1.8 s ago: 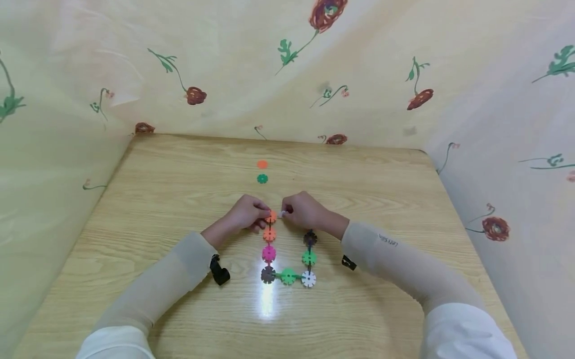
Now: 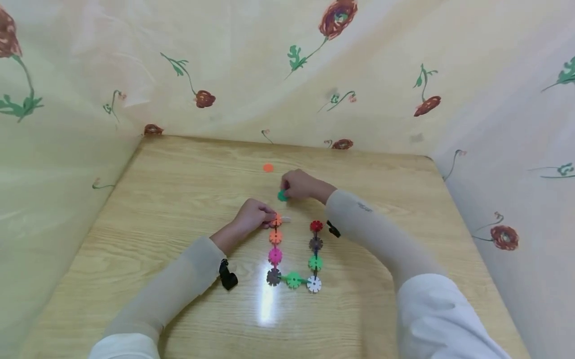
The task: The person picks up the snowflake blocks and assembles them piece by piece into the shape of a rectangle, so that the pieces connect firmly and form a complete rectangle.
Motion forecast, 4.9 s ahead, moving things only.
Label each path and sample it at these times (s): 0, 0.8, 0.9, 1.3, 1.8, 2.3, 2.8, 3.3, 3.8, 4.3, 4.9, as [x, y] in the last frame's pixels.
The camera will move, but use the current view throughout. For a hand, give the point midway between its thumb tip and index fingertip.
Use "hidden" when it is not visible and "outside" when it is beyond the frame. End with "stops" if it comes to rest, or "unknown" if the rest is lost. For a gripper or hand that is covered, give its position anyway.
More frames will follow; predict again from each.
teal snowflake block: [282, 195] [298, 218] [296, 219] stops
orange snowflake block: [268, 168] [268, 168] [268, 168] [268, 168] [268, 168] [273, 169] [303, 207] [306, 219] stops
right hand: [292, 194] [310, 218] [308, 218] [304, 218] [305, 182] [285, 173] [312, 206] [315, 221] [312, 223] [309, 224] [328, 223]

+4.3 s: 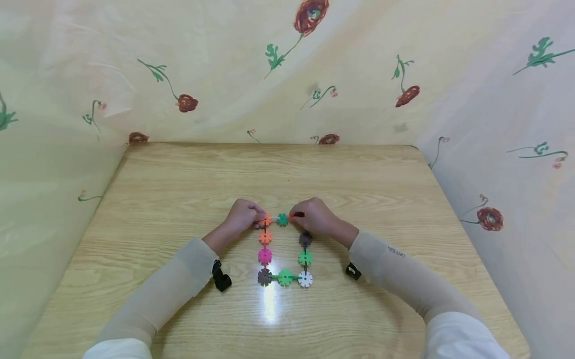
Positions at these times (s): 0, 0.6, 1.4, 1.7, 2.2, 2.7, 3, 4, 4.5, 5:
multicolored snowflake block frame: [285, 250] [286, 251] [285, 248] [287, 246] [293, 234] [286, 229] [284, 230] [283, 230] [282, 225] [284, 222]
white snowflake block: [274, 218] [274, 218] [274, 218] [273, 217] [265, 220] [258, 236] [257, 238] [256, 237] [256, 233] [256, 230]
teal snowflake block: [282, 219] [282, 219] [282, 218] [281, 216] [272, 214] [259, 227] [258, 229] [256, 229] [256, 224] [257, 222]
orange snowflake block: [291, 218] [293, 218] [291, 217] [290, 214] [278, 208] [259, 217] [258, 218] [256, 219] [255, 214] [257, 212]
left hand: [274, 216] [274, 216] [274, 217] [273, 215] [268, 226] [258, 246] [259, 220] [266, 225] [267, 219] [268, 217]
right hand: [298, 220] [317, 218] [309, 215] [307, 209] [336, 198] [328, 214] [323, 218] [320, 223] [317, 220] [316, 217]

